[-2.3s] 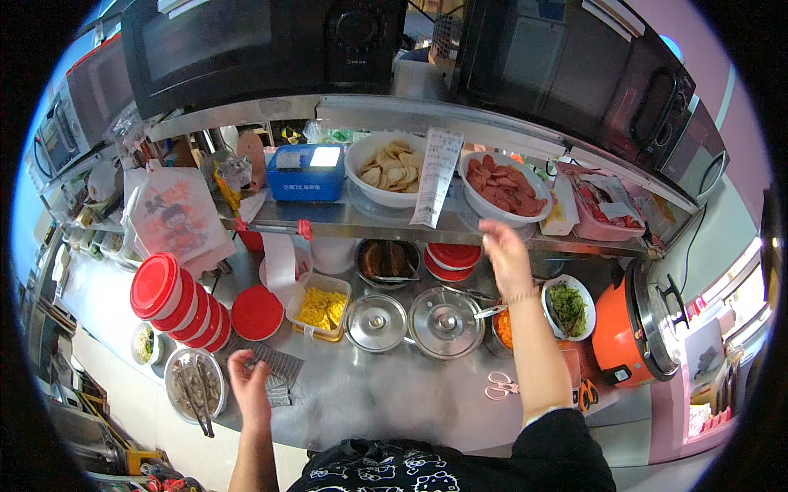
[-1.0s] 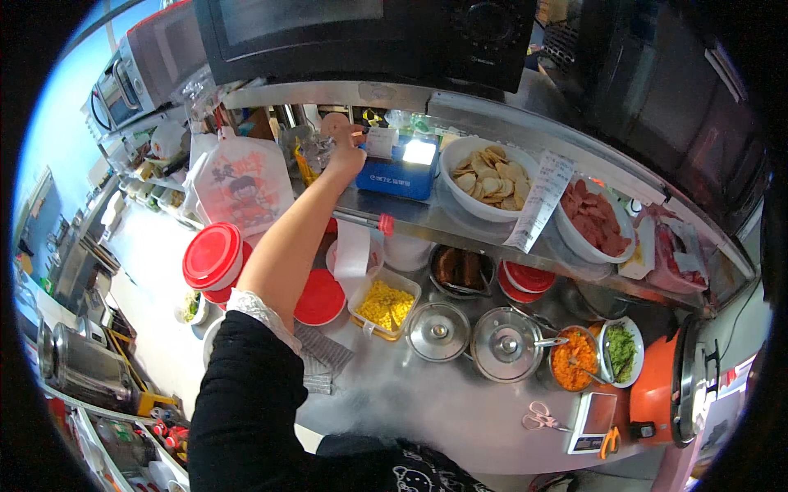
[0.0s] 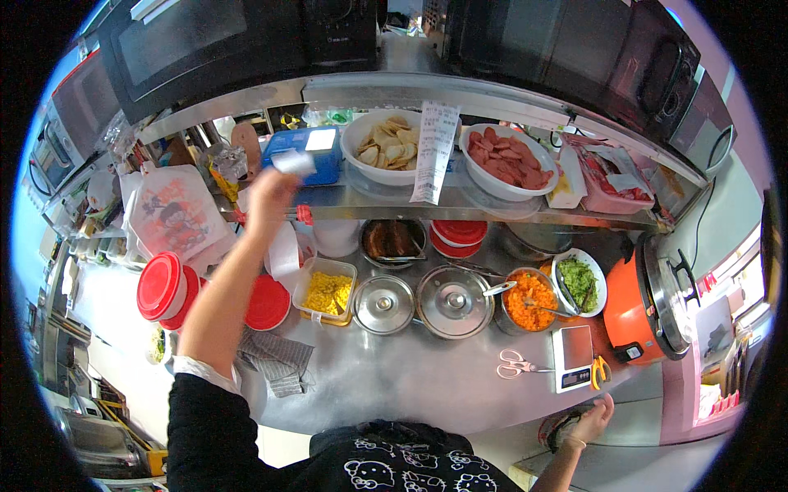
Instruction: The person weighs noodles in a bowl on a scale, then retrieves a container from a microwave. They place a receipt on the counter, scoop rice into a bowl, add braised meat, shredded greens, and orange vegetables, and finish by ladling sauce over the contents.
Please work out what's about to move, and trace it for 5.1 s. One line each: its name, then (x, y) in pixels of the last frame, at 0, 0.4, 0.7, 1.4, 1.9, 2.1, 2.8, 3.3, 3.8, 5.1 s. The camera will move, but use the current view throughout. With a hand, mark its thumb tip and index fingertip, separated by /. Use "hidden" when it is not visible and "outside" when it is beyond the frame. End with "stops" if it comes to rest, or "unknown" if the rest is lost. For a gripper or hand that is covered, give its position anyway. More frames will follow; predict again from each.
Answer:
white paper order receipt: (293, 162) (460, 386) (420, 409) (417, 373) (414, 376) (412, 377) (415, 415) (411, 394) (389, 211) (374, 147)
left hand: (294, 188)/(296, 183) (434, 406)/(456, 386) (391, 436)/(396, 413) (359, 391)/(362, 372) (356, 388)/(363, 367) (353, 383)/(361, 366) (404, 421)/(404, 411) (368, 405)/(366, 380) (349, 335)/(343, 311) (166, 315)/(168, 315)
right hand: (602, 403)/(605, 393) (451, 399)/(447, 383) (449, 397)/(450, 390) (477, 354)/(467, 349) (478, 358)/(461, 347) (477, 360)/(460, 350) (443, 418)/(417, 426) (465, 379)/(432, 363) (384, 210)/(375, 215) (444, 388)/(432, 383)

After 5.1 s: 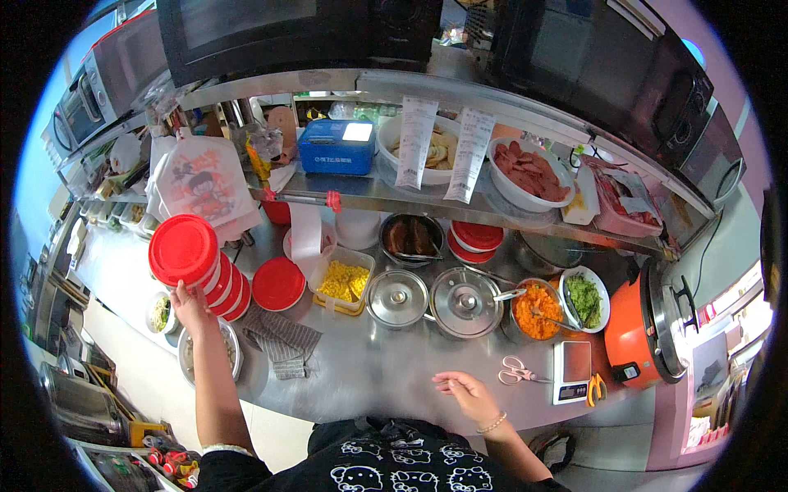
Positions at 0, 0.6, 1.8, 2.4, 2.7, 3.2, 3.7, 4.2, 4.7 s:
white bowl of rice: (195, 261) (407, 388) (413, 384) (477, 373) (483, 365) (492, 359) (487, 360) (491, 360) (497, 345)
red round plastic lid: (183, 250) (407, 380) (338, 382) stops
long steel ladle: hidden hidden hidden hidden (573, 247) (562, 261) (560, 257) (558, 260) (573, 285)
left hand: (179, 282)/(180, 282) (374, 384)/(376, 379) (368, 401)/(375, 388) (449, 388)/(451, 375) (458, 385)/(456, 370) (468, 376)/(463, 365) (463, 377)/(457, 365) (468, 376)/(462, 364) (474, 361)/(472, 352)
right hand: (449, 383)/(438, 377) (434, 380)/(437, 364) (440, 403)/(451, 386) (595, 284)/(595, 282) (592, 247)/(589, 251) (571, 272)/(571, 265) (565, 271)/(564, 265) (589, 261)/(577, 265) (618, 299)/(605, 299)

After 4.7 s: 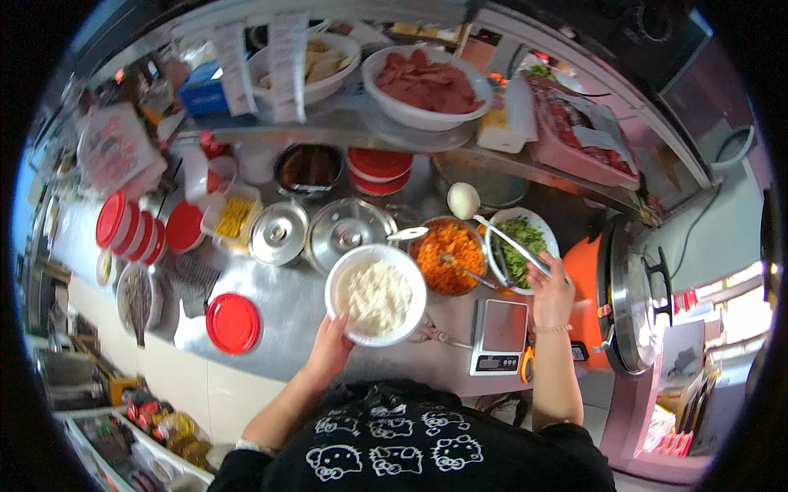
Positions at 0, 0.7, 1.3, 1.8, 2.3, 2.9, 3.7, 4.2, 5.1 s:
white bowl of rice: (376, 295) (376, 297) (364, 304) (366, 298) (368, 304) (357, 300) (366, 305) (368, 304) (355, 302)
long steel ladle: (495, 231) (472, 262) (499, 225) (443, 312) (426, 319) (418, 335) (440, 338) (433, 306) (434, 340)
left hand: (343, 312)/(352, 300) (338, 314)/(354, 302) (327, 323)/(344, 308) (339, 322)/(343, 302) (334, 329)/(339, 306) (322, 325)/(333, 303) (322, 317)/(340, 305) (337, 326)/(343, 307) (321, 331)/(328, 305)
right hand: (558, 259)/(542, 256) (552, 288)/(535, 286) (507, 252)/(508, 239) (533, 312)/(512, 314) (512, 316)/(491, 320) (504, 331)/(484, 338) (527, 339)/(513, 344) (493, 328)/(479, 327) (517, 326)/(497, 337)

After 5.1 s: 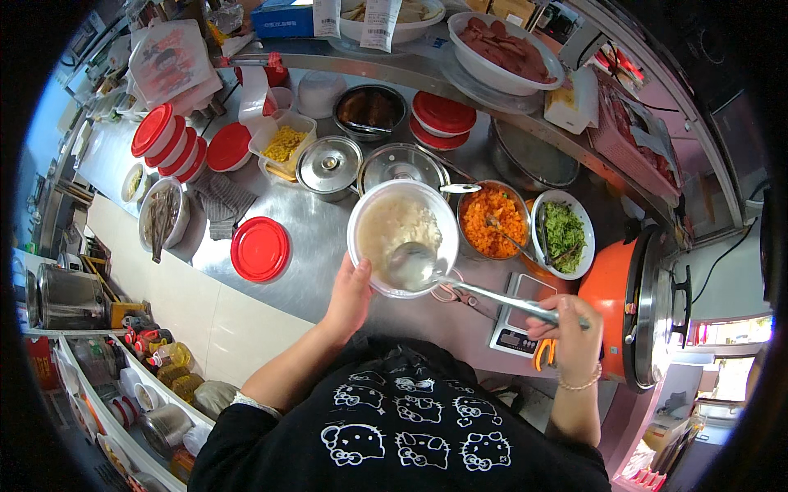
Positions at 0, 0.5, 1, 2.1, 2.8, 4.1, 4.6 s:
white bowl of rice: (403, 239) (410, 245) (398, 241) (371, 244) (320, 264) (326, 242) (326, 239)
long steel ladle: (478, 290) (478, 256) (475, 287) (542, 216) hidden hidden hidden
left hand: (362, 260)/(371, 239) (363, 262)/(373, 243) (355, 260)/(369, 246) (328, 263)/(348, 251) (290, 285)/(308, 270) (305, 247)/(319, 245) (281, 244)/(288, 242)
right hand: (562, 290)/(540, 299) (557, 279)/(534, 283) (556, 283)/(534, 290) (588, 261)/(579, 255) (493, 242)/(494, 228) (371, 141)/(396, 121) (385, 142)/(410, 132)

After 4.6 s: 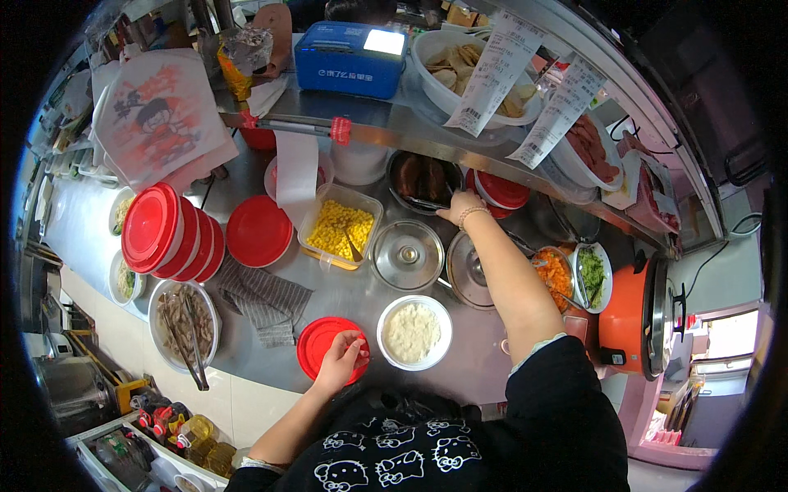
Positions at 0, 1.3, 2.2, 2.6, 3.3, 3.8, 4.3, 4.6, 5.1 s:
short steel tongs: (430, 204) (455, 192) (459, 182) (473, 256) (439, 348) (468, 359) (448, 366) (443, 364) (446, 335)
piece of braised meat: hidden hidden (433, 175) (451, 237) (421, 328) stops
left hand: (359, 342)/(361, 335) (354, 344)/(358, 338) (355, 343)/(359, 337) (362, 342)/(366, 339) (379, 337)/(381, 335) stops
right hand: (439, 211)/(460, 196) (465, 208)/(471, 206) (467, 193)/(472, 195) (493, 279)/(483, 271) (449, 363)/(442, 365) (475, 376)/(475, 367) (467, 386)/(467, 375) (465, 380)/(459, 367) (471, 350)/(467, 341)

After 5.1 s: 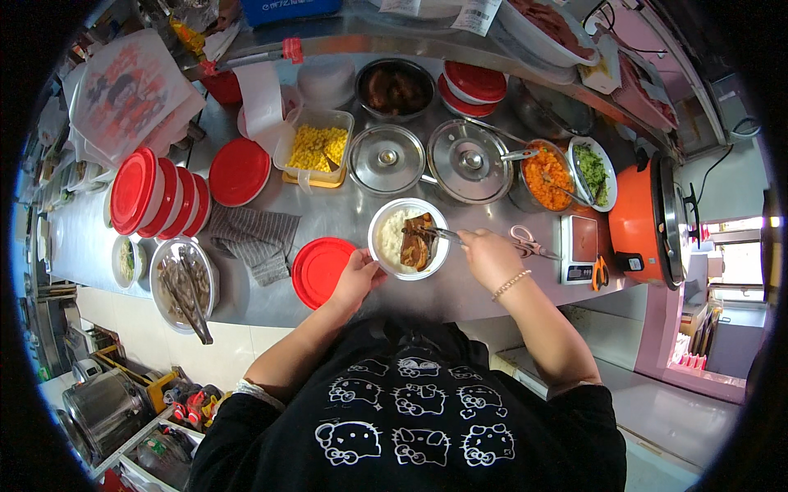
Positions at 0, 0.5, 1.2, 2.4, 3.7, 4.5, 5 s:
white bowl of rice: (409, 239) (408, 239) (408, 241) (591, 245) stops
short steel tongs: (440, 234) (457, 159) (394, 101) hidden hidden hidden hidden
piece of braised meat: (417, 241) (596, 248) stops
steel cooker lid with black handle: hidden hidden hidden (664, 217) (673, 225) (682, 316) (669, 312)
left hand: (377, 258)/(378, 254) (377, 257)/(378, 257) (375, 256)/(376, 258) (562, 252)/(560, 254) (573, 302)/(576, 279) (558, 297)/(564, 267) (573, 304)/(575, 285)
right hand: (470, 248)/(465, 240) (466, 182)/(471, 160) (414, 116)/(426, 103) (569, 290)/(573, 273) (700, 216)/(703, 204) (700, 316)/(706, 311) (687, 314)/(694, 309)

